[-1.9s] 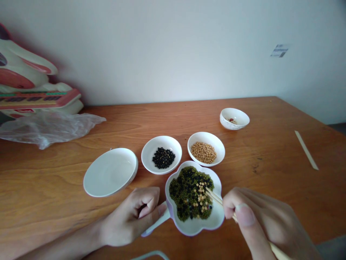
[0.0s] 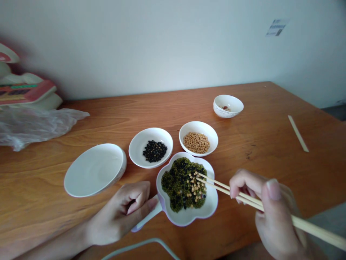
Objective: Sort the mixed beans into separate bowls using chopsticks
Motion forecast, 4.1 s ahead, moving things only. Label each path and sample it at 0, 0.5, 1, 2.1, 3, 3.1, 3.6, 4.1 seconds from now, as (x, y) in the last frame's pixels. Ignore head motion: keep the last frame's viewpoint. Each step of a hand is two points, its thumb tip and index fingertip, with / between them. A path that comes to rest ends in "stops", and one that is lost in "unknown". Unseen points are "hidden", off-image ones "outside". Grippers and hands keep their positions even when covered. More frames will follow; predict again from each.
pair of wooden chopsticks: (257, 204) (260, 195) (261, 196) (265, 197) (263, 197) (264, 198) (260, 197) (266, 199)
right hand: (265, 181)/(238, 205) (268, 172)/(240, 198) (274, 175)/(240, 200) (277, 177)/(242, 200) (273, 173)/(241, 200) (276, 175)/(242, 201) (270, 177)/(237, 200) (287, 178)/(243, 204)

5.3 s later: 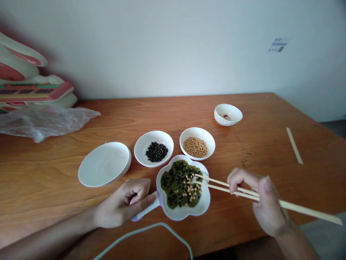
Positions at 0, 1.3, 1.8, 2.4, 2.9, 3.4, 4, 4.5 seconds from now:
pair of wooden chopsticks: (256, 196) (245, 193) (245, 194) (245, 192) (249, 191) (246, 193) stops
right hand: (263, 179)/(236, 196) (256, 180)/(231, 198) (258, 182)/(230, 198) (260, 179)/(230, 196) (268, 177)/(236, 197) (253, 180)/(230, 198) (263, 178)/(233, 198) (251, 179)/(229, 198)

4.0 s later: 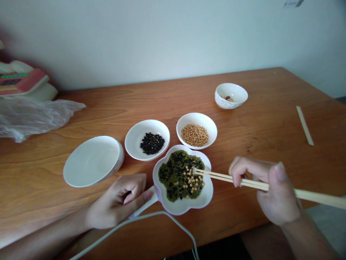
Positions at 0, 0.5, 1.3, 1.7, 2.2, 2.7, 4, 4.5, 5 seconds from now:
pair of wooden chopsticks: (259, 186) (257, 186) (275, 162) (276, 144) (253, 174) (245, 171) (249, 170) (268, 162) (253, 182)
right hand: (281, 168)/(240, 190) (264, 169)/(235, 190) outside/(287, 174) (303, 111)/(247, 143) (271, 150)/(235, 180) (253, 150)/(226, 177) (267, 144)/(232, 176) (337, 146)/(256, 158) (277, 162)/(232, 186)

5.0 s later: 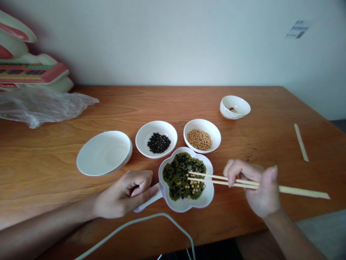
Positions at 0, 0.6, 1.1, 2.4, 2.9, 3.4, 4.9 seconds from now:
pair of wooden chopsticks: (253, 185) (246, 186) (252, 185) (250, 183) (255, 184) (249, 187) (262, 183)
right hand: (274, 169)/(233, 188) (254, 171)/(226, 190) (269, 167)/(231, 189) (258, 166)/(229, 186) (268, 167)/(233, 187) (253, 171)/(228, 189) (276, 162)/(241, 190)

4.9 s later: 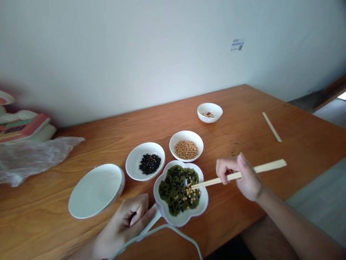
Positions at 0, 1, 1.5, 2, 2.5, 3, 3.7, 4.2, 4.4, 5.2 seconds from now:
pair of wooden chopsticks: (238, 175) (232, 180) (231, 178) (239, 175) (245, 159) (244, 175) (231, 182) stops
right hand: (241, 154)/(227, 185) (235, 162)/(221, 191) (229, 161)/(218, 191) (242, 153)/(226, 185) (266, 140)/(232, 157) (245, 154)/(234, 190) (232, 166)/(218, 192) (228, 167)/(217, 194) (230, 164)/(219, 192) (229, 163)/(219, 191)

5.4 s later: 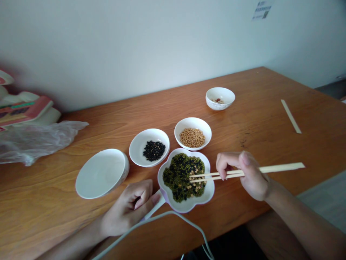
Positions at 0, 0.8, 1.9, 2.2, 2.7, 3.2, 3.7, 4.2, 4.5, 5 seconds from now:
pair of wooden chopsticks: (244, 173) (262, 159) (244, 170) (246, 169) (266, 153) (263, 158) (247, 167) (246, 170) stops
right hand: (244, 156)/(226, 183) (289, 135)/(240, 161) (246, 153)/(227, 179) (248, 151)/(229, 179) (343, 127)/(273, 161) (286, 132)/(244, 164) (250, 150)/(229, 176) (245, 154)/(228, 178) (248, 153)/(229, 178) (243, 155)/(227, 180)

